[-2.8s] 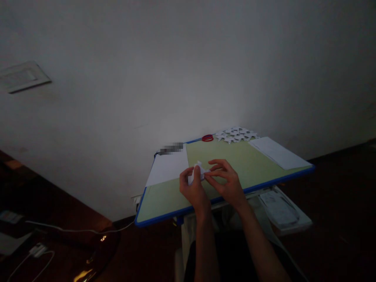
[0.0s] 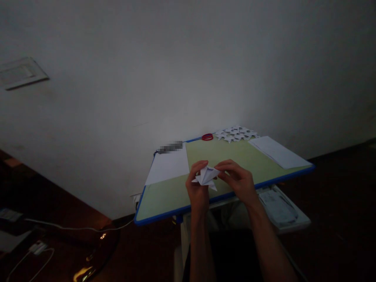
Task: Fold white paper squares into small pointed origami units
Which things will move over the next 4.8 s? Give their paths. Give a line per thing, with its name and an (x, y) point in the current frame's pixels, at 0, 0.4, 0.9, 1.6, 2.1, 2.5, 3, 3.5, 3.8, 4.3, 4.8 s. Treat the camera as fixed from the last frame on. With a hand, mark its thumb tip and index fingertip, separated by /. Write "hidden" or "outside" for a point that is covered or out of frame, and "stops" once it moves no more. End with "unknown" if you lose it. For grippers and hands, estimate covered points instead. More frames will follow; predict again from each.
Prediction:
folded white origami paper: (206, 176) (211, 180) (213, 182) (213, 180) (216, 179) (218, 180) (218, 180) (220, 181) (220, 181) (218, 182) (209, 166)
left hand: (210, 174)/(206, 165) (213, 177)/(210, 169) (211, 178)/(213, 170) (212, 179)/(211, 169) (210, 178)/(207, 170) (211, 177)/(209, 172) (211, 176)/(209, 172) (212, 177)/(210, 174) (213, 177)/(212, 171) (212, 177)/(213, 176) (207, 170)/(205, 171)
right hand: (218, 175)/(217, 170) (220, 178)/(219, 175) (221, 178)/(220, 176) (220, 175)/(216, 171) (221, 176)/(219, 170) (222, 175)/(220, 170) (221, 174)/(218, 171) (221, 175)/(217, 171) (220, 178)/(217, 172) (219, 177)/(216, 176) (209, 170)/(210, 173)

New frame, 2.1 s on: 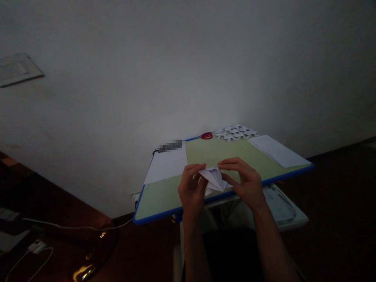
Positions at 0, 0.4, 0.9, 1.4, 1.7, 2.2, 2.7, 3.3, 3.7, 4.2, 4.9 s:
folded white origami paper: (214, 179) (217, 179) (217, 179) (218, 180) (219, 180) (217, 181) (208, 166) (206, 165) stops
left hand: (209, 177)/(206, 169) (210, 176)/(207, 172) (210, 175)/(207, 171) (211, 177)/(209, 173) (211, 176)/(211, 170) (211, 177)/(211, 176) (206, 170)/(203, 170) (202, 172)/(203, 173) (199, 170)/(199, 172) (204, 168)/(204, 172) (199, 168)/(201, 174)
right hand: (220, 175)/(218, 169) (220, 175)/(219, 170) (220, 174)/(217, 170) (220, 174)/(216, 170) (219, 177)/(216, 171) (218, 176)/(215, 175) (208, 169)/(209, 172) (204, 171)/(204, 174) (202, 172)/(203, 172) (205, 169)/(206, 173) (203, 168)/(205, 174)

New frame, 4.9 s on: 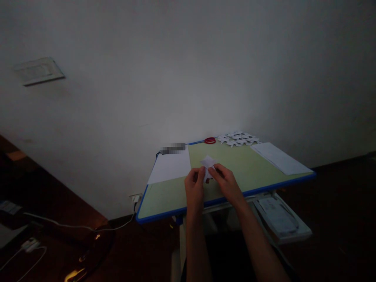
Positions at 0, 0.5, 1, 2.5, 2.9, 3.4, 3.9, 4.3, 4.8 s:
right hand: (209, 169)/(210, 174) (209, 168)/(207, 170) (208, 168)/(207, 170) (207, 168)/(206, 170) (209, 167)/(208, 166) (210, 171)/(209, 170) (210, 166)/(210, 165) (213, 167)/(216, 156) (213, 167)/(211, 163)

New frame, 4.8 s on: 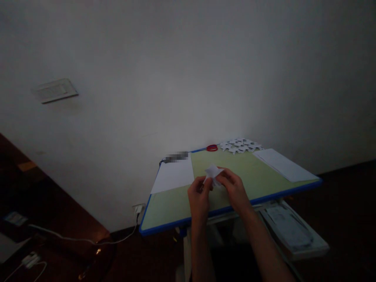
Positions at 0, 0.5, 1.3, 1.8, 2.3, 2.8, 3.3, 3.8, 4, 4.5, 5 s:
folded white origami paper: (214, 174) (217, 181) (211, 172) (209, 177) (209, 175) (206, 170) (208, 171) (220, 176) (221, 177) (218, 174) (214, 175)
left hand: (212, 179)/(212, 180) (212, 182)/(211, 175) (212, 178)/(212, 178) (208, 180)/(205, 178) (207, 179)/(203, 174) (209, 177)/(208, 176) (209, 176)/(210, 182) (224, 189)/(216, 172) (221, 185)/(216, 175) (218, 182)/(212, 177) (215, 181)/(210, 172)
right hand: (216, 176)/(214, 171) (221, 184)/(214, 177) (215, 176)/(215, 172) (209, 194)/(209, 171) (208, 188)/(209, 166) (211, 176)/(209, 174) (211, 176)/(209, 173) (218, 174)/(220, 172) (219, 176)/(220, 175) (220, 176)/(215, 175) (219, 179)/(212, 172)

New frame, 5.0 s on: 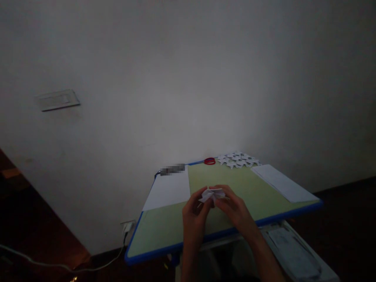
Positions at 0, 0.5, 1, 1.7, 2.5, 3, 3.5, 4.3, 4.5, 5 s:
folded white origami paper: (212, 194) (210, 202) (214, 197) (215, 202) (217, 201) (217, 195) (215, 200) (214, 204) (213, 199) (214, 199)
left hand: (213, 200)/(207, 190) (208, 204)/(204, 192) (215, 205)/(208, 187) (216, 208)/(212, 199) (216, 207)/(212, 199) (220, 208)/(210, 188) (214, 204)/(209, 194) (214, 203)/(211, 195) (215, 204)/(210, 192) (212, 201)/(210, 200)
right hand: (217, 199)/(210, 190) (216, 201)/(211, 191) (221, 193)/(218, 186) (218, 195)/(214, 193) (219, 206)/(218, 198) (221, 195)/(219, 187) (220, 198)/(217, 199) (222, 201)/(213, 199) (218, 202)/(215, 191) (216, 202)/(215, 193)

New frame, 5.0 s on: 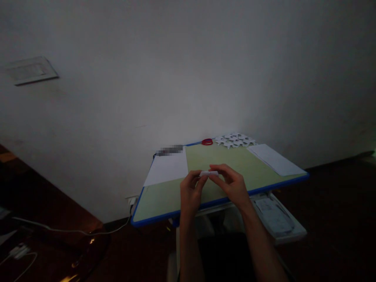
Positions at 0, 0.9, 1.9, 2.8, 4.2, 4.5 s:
folded white origami paper: (209, 174) (200, 148) (197, 148) (198, 149) stops
left hand: (207, 176)/(205, 175) (201, 147)/(198, 150) (195, 146)/(195, 151) (196, 147)/(196, 150) (199, 145)/(199, 149) (199, 145)/(199, 149)
right hand: (211, 177)/(210, 169) (202, 147)/(200, 148) (197, 144)/(197, 147) (199, 146)/(200, 149) stops

